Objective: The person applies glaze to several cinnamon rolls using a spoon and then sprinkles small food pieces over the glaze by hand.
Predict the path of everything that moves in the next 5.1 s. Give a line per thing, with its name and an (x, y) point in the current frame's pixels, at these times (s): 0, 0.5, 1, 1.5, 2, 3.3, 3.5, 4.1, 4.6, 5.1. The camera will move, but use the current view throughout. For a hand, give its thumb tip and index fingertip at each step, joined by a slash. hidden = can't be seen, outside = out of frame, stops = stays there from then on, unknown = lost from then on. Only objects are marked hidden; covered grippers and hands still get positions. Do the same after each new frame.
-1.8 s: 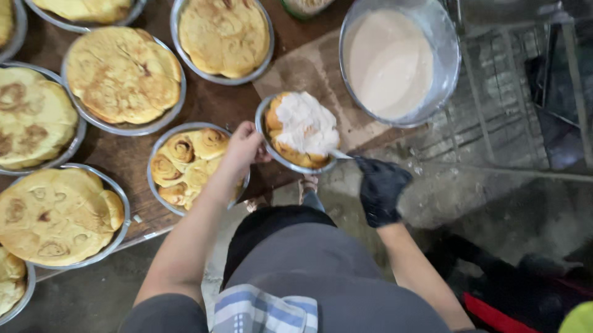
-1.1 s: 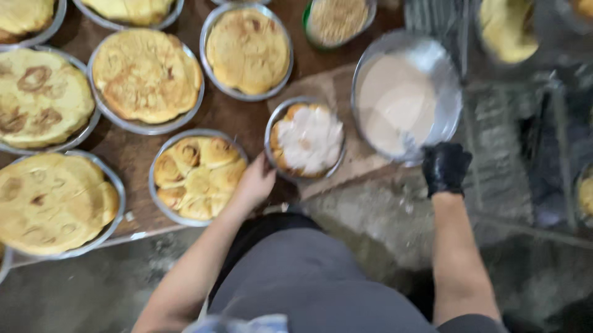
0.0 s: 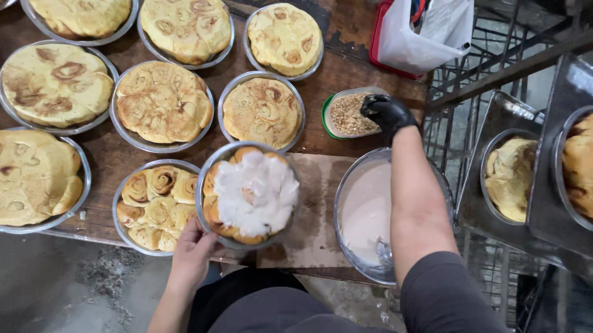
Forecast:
small round tin of cinnamon rolls with white glaze: (248, 195) (216, 175) (137, 165) (115, 174) (104, 170) outside outside outside outside outside
left hand: (213, 235)/(213, 227) (177, 210)/(171, 210) (107, 205)/(101, 205) (86, 214)/(81, 213) (83, 215)/(81, 203) outside outside outside outside outside
right hand: (369, 103)/(366, 100) (238, 154)/(228, 141) (107, 176)/(102, 179) (99, 165)/(87, 171) (75, 182)/(58, 176) outside outside outside outside outside

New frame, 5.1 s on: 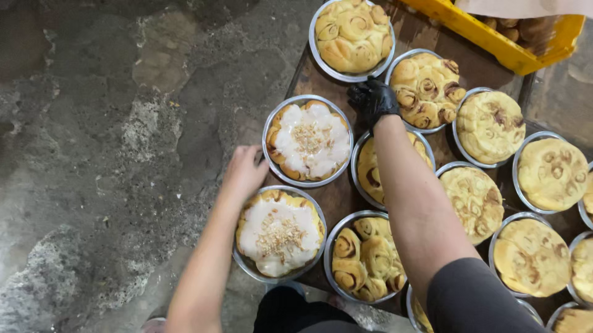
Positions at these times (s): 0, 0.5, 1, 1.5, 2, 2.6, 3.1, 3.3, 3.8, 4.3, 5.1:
small round tin of cinnamon rolls with a central swirl: (352, 38) (400, 74) outside outside outside outside outside outside outside outside outside
left hand: (268, 162)/(262, 151) (272, 219)/(277, 196) (347, 318)/(361, 296) outside outside outside outside outside outside outside outside
right hand: (370, 75)/(361, 76) (411, 123)/(407, 119) outside outside outside outside outside outside outside outside outside

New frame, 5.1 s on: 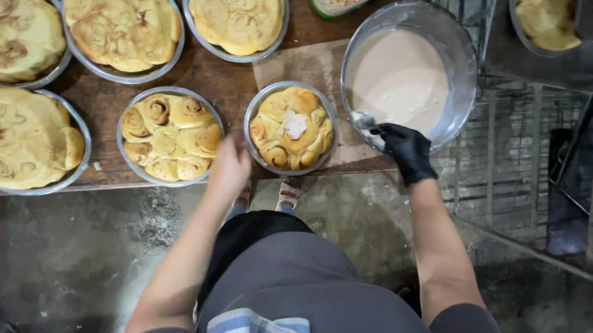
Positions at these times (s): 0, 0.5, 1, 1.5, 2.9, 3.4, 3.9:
small round tin of cinnamon rolls with a central swirl: (291, 128) (283, 134) (285, 139) (284, 126) (284, 126) (283, 133) (282, 132)
metal spoon: (372, 127) (306, 139) (327, 153) (368, 126) (371, 126) (304, 144) (325, 157)
left hand: (242, 152)/(239, 139) (262, 169)/(263, 165) (254, 157)/(256, 152) (265, 174)/(263, 166) (247, 169)/(243, 150) (262, 166)/(262, 159) (254, 158)/(254, 152)
right hand: (384, 131)/(379, 124) (321, 152)/(305, 141) (352, 153)/(357, 162) (380, 135)/(370, 125) (384, 131)/(381, 125) (323, 159)/(307, 145) (346, 162)/(337, 156)

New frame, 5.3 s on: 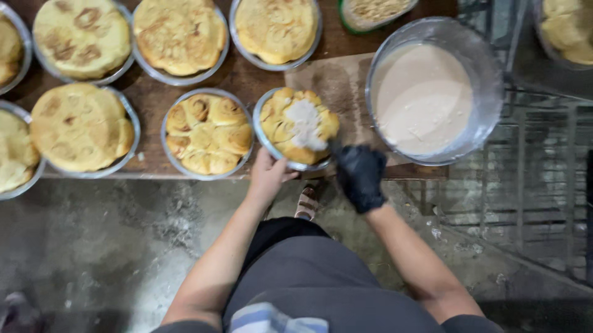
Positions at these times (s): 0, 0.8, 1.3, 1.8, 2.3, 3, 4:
small round tin of cinnamon rolls with a central swirl: (296, 129) (310, 136) (305, 140) (307, 144) (305, 127) (308, 142) (317, 131)
metal spoon: (328, 146) (342, 141) (325, 147) (335, 168) (396, 138) (329, 142) (394, 139)
left hand: (284, 159)/(282, 148) (295, 173)/(295, 164) (286, 164)/(287, 150) (277, 156)/(279, 153) (279, 167)/(276, 157) (288, 170)/(290, 155) (274, 323)/(291, 317)
right hand: (344, 158)/(331, 145) (356, 153)/(351, 148) (344, 163)/(329, 149) (362, 182)/(344, 162) (408, 142)/(403, 139) (342, 152)/(328, 139) (399, 155)/(397, 143)

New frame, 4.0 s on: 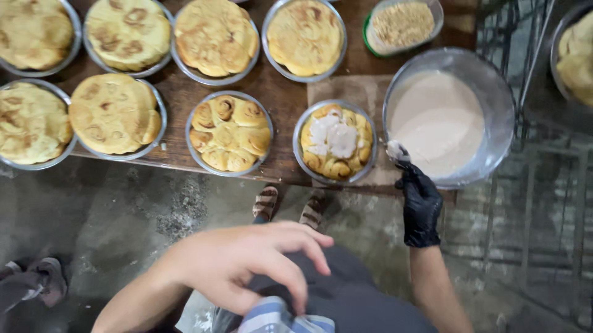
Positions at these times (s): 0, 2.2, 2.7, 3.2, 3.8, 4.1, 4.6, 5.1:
metal spoon: (402, 161) (464, 133) (457, 140) (465, 127) (432, 135) (481, 130) (473, 115) (446, 145)
right hand: (406, 177)/(405, 165) (455, 163)/(453, 147) (459, 167)/(458, 149) (455, 160)/(454, 141) (431, 168)/(431, 142) (467, 170)/(467, 147) (456, 150)/(461, 131) (463, 153)/(462, 154)

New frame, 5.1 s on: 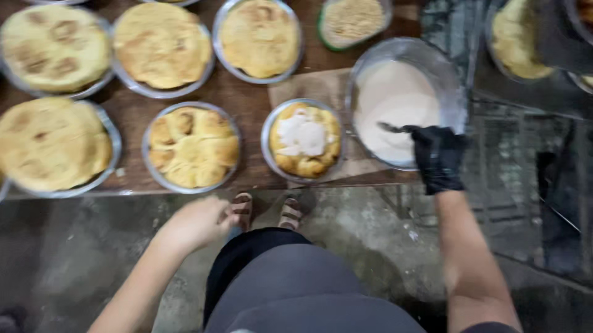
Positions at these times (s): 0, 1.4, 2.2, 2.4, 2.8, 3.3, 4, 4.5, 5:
small round tin of cinnamon rolls with a central swirl: (303, 141) (291, 130) (292, 121) (296, 138) (305, 132) (317, 148) (311, 125) (301, 137) (309, 136)
metal spoon: (400, 130) (308, 132) (312, 154) (388, 131) (374, 142) (345, 141) (336, 148) (385, 127) (341, 136)
left hand: (230, 219)/(217, 220) (284, 165)/(286, 163) (275, 149)/(278, 145) (261, 157)/(264, 154) (277, 172)/(277, 168) (294, 175)/(293, 171) (291, 149)/(290, 143) (268, 149)/(272, 144) (287, 169)/(285, 166)
right hand: (416, 136)/(415, 138) (320, 147)/(307, 136) (335, 172)/(324, 157) (401, 146)/(394, 136) (387, 148)/(378, 143) (361, 153)/(345, 145) (357, 162)/(347, 145) (396, 138)/(390, 133) (360, 150)/(348, 139)

